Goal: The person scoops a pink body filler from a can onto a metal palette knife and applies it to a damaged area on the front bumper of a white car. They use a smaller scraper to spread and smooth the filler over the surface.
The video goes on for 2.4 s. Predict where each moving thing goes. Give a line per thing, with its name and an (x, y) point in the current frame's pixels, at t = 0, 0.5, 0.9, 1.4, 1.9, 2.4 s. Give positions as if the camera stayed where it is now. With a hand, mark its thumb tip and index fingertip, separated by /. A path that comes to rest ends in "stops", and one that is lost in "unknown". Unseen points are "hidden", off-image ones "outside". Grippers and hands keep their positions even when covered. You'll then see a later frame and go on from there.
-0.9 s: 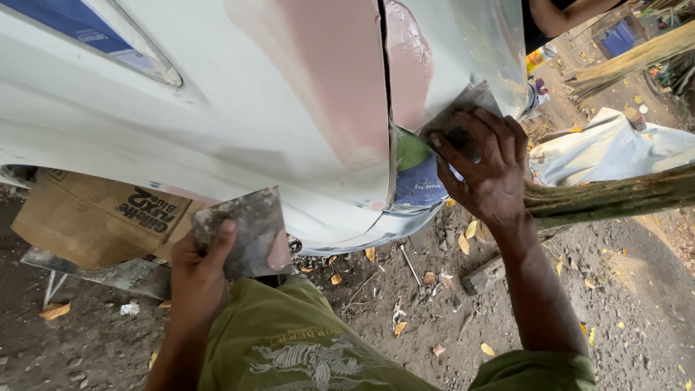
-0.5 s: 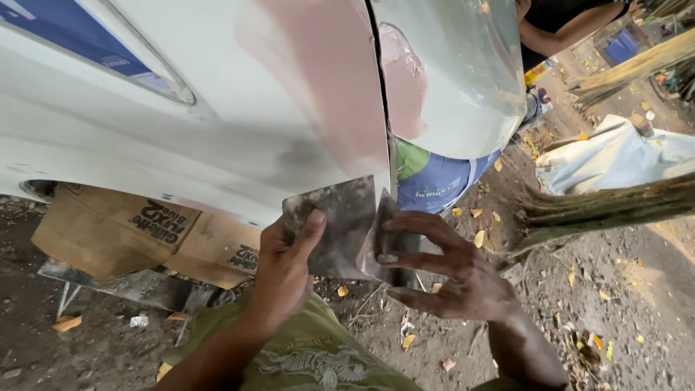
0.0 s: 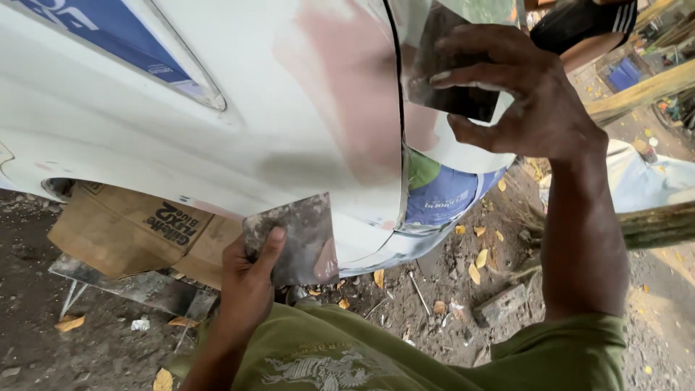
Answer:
metal palette with pink filler: (293, 240) (289, 234) (295, 249) (319, 257) (317, 252) (452, 147)
dark metal scraper: (456, 65) (490, 23) (477, 13) (449, 12) (442, 6) (502, 104)
left hand: (277, 232)/(288, 245) (270, 230)/(276, 223) (282, 254)/(292, 260) (306, 264)/(314, 264) (304, 259)/(310, 258) (434, 149)/(442, 155)
right hand: (453, 118)/(442, 82) (505, 80)/(483, 37) (505, 50)/(466, 7) (481, 22)/(442, 15) (480, 23)/(437, 9) (534, 133)/(507, 115)

